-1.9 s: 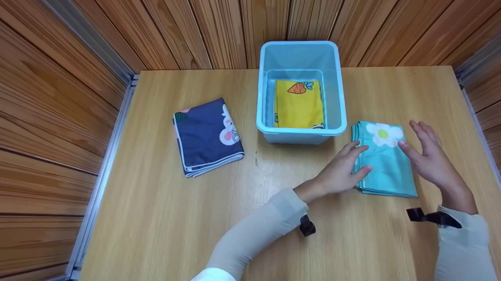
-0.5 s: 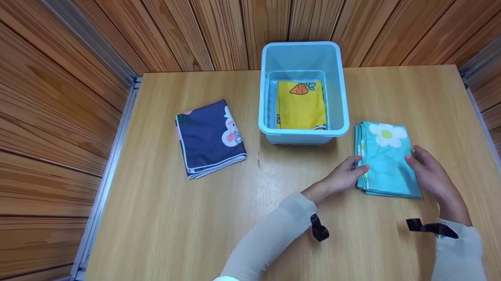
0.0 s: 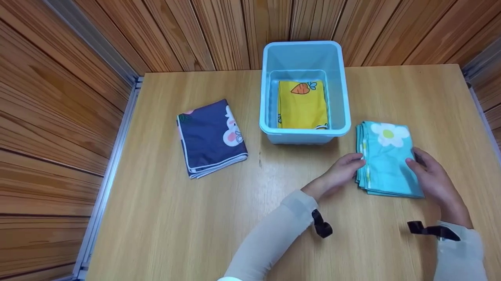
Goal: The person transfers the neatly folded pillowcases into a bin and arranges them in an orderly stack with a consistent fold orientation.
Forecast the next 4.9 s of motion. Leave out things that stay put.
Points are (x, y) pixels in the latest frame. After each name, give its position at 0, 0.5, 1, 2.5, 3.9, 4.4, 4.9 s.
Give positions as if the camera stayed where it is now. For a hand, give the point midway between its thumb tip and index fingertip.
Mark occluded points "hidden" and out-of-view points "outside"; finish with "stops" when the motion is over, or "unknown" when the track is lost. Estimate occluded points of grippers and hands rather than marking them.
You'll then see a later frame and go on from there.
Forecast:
right hand: (416, 153) (416, 152) (417, 151) (411, 152) (399, 158) stops

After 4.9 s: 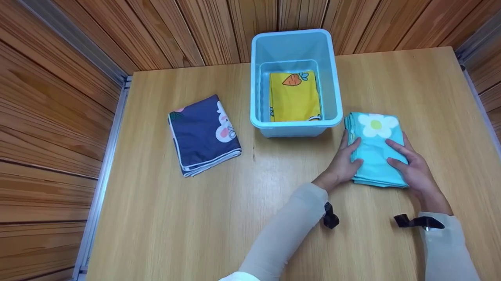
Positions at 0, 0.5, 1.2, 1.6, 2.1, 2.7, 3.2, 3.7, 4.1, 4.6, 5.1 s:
folded turquoise flower pillowcase: (377, 150) (377, 150) (379, 147) (382, 144) (387, 142) (390, 140) (393, 138) (397, 135) (400, 133) (404, 130) (410, 126)
left hand: (364, 148) (365, 147) (367, 143) (371, 140) (375, 138) (377, 136) (381, 133) (384, 131) (387, 129) (391, 126) (395, 124)
right hand: (393, 148) (393, 147) (395, 145) (400, 142) (405, 139) (408, 137) (410, 136) (413, 134) (417, 132) (421, 128) (428, 126)

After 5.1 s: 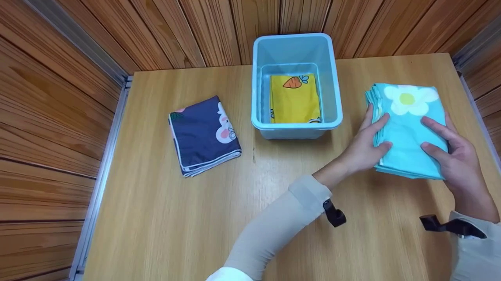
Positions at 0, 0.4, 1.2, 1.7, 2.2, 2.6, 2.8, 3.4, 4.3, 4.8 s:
folded turquoise flower pillowcase: (409, 130) (410, 129) (405, 126) (401, 123) (392, 123) (387, 122) (383, 120) (372, 118) (356, 117) (344, 118)
left hand: (394, 127) (396, 126) (390, 123) (386, 121) (377, 121) (371, 119) (369, 118) (356, 116) (341, 117) (330, 118)
right hand: (426, 130) (427, 129) (423, 125) (419, 123) (411, 123) (404, 122) (402, 121) (388, 118) (372, 118) (360, 119)

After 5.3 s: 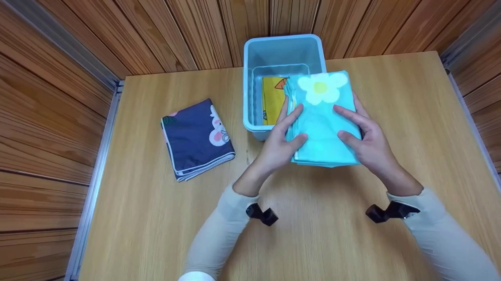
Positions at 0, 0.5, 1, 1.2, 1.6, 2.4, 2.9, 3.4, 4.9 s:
folded turquoise flower pillowcase: (323, 119) (314, 119) (308, 119) (307, 119) (305, 118) (304, 110) (302, 105) (300, 99) (295, 83)
left hand: (309, 119) (300, 120) (294, 120) (292, 120) (291, 119) (288, 109) (286, 104) (284, 98) (280, 80)
right hand: (339, 119) (331, 120) (325, 119) unknown

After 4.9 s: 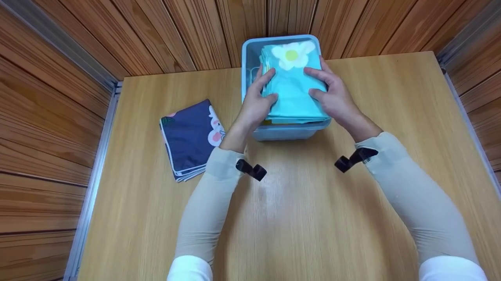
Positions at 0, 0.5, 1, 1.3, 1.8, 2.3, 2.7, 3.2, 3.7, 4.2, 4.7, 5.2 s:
folded turquoise flower pillowcase: (294, 83) (292, 79) (291, 77) (291, 76) (290, 77) (281, 101) stops
left hand: (279, 80) (277, 77) (277, 75) (278, 74) (277, 74) (277, 71) (282, 71) (283, 70) (282, 72) (278, 79) (262, 85) (244, 97)
right hand: (311, 78) (309, 75) (309, 72) (309, 72) (309, 71) (311, 68) (309, 71) (310, 70) (306, 74) (301, 78) (289, 82) (275, 92)

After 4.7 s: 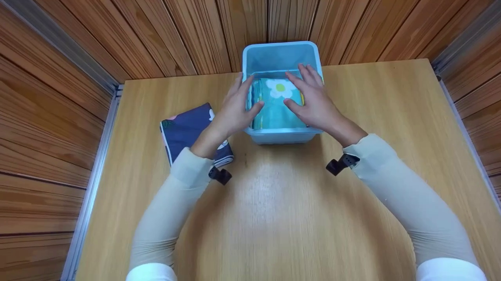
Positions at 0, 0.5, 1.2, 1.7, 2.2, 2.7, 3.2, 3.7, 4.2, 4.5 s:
left hand: (262, 90) (244, 101) (211, 118) (194, 129) (181, 134) (174, 137) (171, 141) stops
right hand: (289, 87) (275, 97) (254, 110) (238, 119) (224, 127) (212, 137) (213, 143) (217, 151) (222, 150) (223, 151)

